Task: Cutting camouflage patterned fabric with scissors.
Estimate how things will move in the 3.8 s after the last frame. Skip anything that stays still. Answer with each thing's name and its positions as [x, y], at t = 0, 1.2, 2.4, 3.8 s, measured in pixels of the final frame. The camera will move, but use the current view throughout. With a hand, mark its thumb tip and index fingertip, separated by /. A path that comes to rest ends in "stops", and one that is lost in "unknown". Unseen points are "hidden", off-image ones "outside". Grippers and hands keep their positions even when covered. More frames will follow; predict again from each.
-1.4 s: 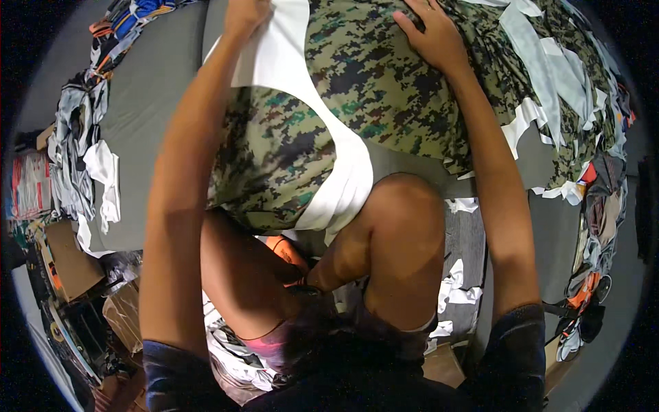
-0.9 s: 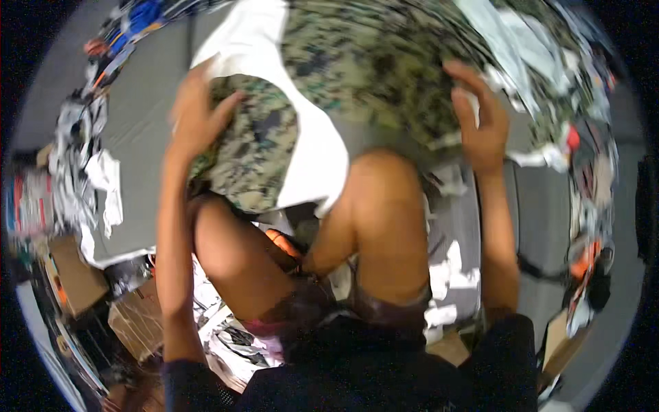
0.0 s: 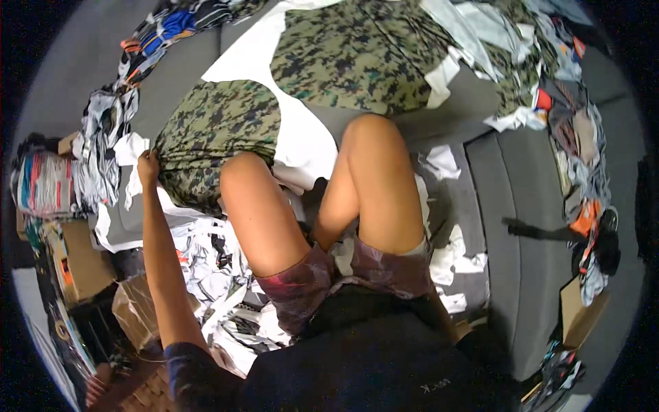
large black-handled scissors: hidden [396, 133] [349, 144] [342, 124]
left hand: [153, 152]/[151, 153] [299, 104]/[292, 75] [292, 154]/[262, 107] [305, 115]/[293, 75]
right hand: [413, 261]/[414, 260] [416, 162]/[418, 173] [357, 163]/[384, 179] [350, 143]/[378, 156]

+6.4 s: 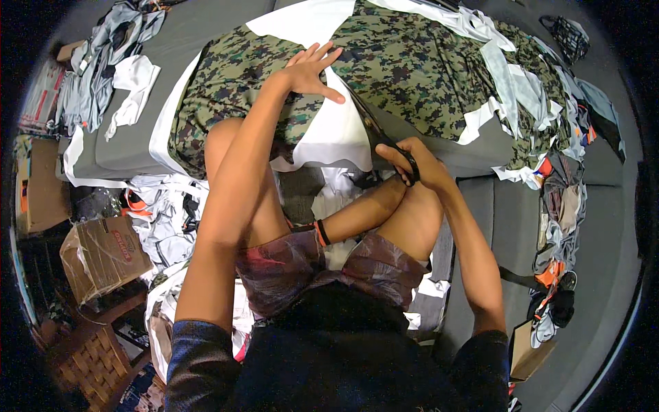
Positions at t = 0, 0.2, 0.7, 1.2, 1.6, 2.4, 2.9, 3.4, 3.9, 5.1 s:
camouflage fabric with white borders: hidden [357, 60] [354, 60] [354, 58] [354, 57] [353, 56] [351, 62] [381, 87] [397, 90] [382, 91]
large black-handled scissors: [379, 132] [381, 135] [371, 123] [369, 121] [367, 120] [361, 122] [361, 168] [394, 200] [462, 247] [399, 177]
right hand: [381, 151]/[402, 174] [381, 154]/[400, 179] [368, 139]/[387, 164] [363, 134]/[388, 160] [360, 135]/[385, 160] [358, 135]/[374, 168] [362, 189]/[364, 215] [393, 230]/[390, 242] [460, 281]/[439, 288] [401, 210]/[414, 221]

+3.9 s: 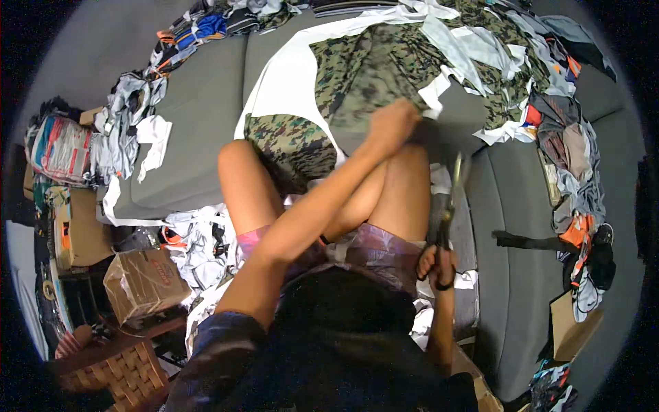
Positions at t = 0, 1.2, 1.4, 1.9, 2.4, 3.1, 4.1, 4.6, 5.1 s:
large black-handled scissors: [449, 216] [369, 165] [361, 160] [360, 156] [357, 158] [355, 159] [352, 165] stops
left hand: [415, 119]/[411, 116] [323, 131]/[313, 90] [317, 123]/[315, 89] [322, 127]/[337, 101] [320, 129]/[338, 98] [320, 132]/[337, 94] unknown
right hand: [454, 252]/[436, 265] [375, 193]/[392, 201] [364, 185]/[380, 194] [363, 182]/[380, 191] [358, 183]/[376, 193] [354, 181]/[368, 194] [351, 183]/[364, 201] [348, 189]/[364, 205] [344, 184]/[358, 202]

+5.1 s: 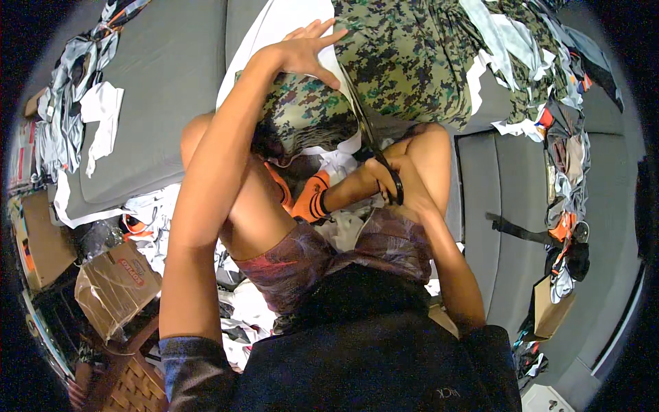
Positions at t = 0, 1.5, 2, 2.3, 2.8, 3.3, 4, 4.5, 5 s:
camouflage fabric with white borders: [366, 60] hidden hidden hidden [365, 56] [368, 54] [373, 50] [387, 51] [389, 56]
large black-handled scissors: [374, 144] [363, 136] [361, 132] [361, 129] [355, 128] [356, 128] [480, 96] [504, 80] [496, 110]
right hand: [368, 169]/[381, 191] [356, 161]/[372, 188] [352, 153]/[366, 184] [350, 150]/[366, 182] [345, 150]/[363, 183] [345, 151]/[366, 182] [453, 115]/[456, 119] [498, 102]/[501, 98] [479, 133]/[465, 128]

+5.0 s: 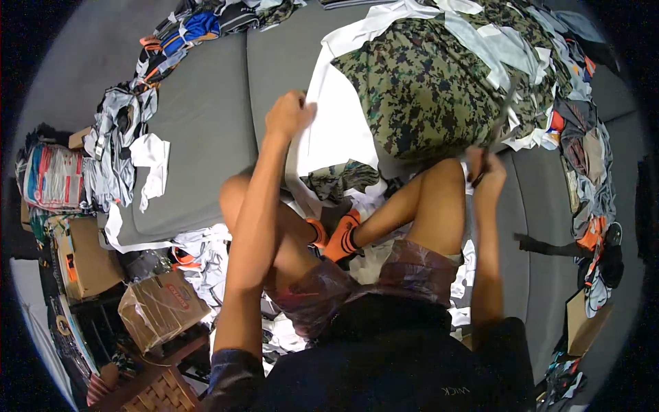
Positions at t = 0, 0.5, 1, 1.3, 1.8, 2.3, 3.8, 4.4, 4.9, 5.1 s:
large black-handled scissors: [496, 129] [406, 203] [396, 191] [394, 181] [396, 182] [395, 182] [390, 177] stops
left hand: [312, 109]/[300, 111] [356, 120]/[351, 97] unknown
right hand: [483, 156]/[469, 154] [401, 243]/[410, 250] [394, 225]/[405, 236] [394, 210]/[405, 225] [395, 209]/[409, 226] [393, 209]/[406, 226] [385, 206]/[397, 222] [382, 203]/[395, 221] stops

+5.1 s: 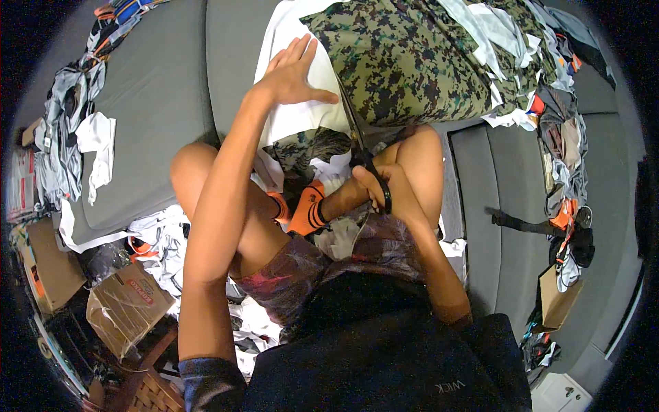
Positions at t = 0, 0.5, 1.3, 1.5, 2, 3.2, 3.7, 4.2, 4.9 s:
large black-handled scissors: [361, 144] [356, 134] [354, 132] [352, 131] [352, 132] [353, 120] [355, 118] [354, 112] [352, 103]
right hand: [355, 176]/[368, 197] [350, 161]/[365, 185] [346, 156]/[362, 182] [346, 157]/[362, 184] [346, 155]/[359, 182] [347, 137]/[365, 170] [352, 136]/[370, 167] unknown

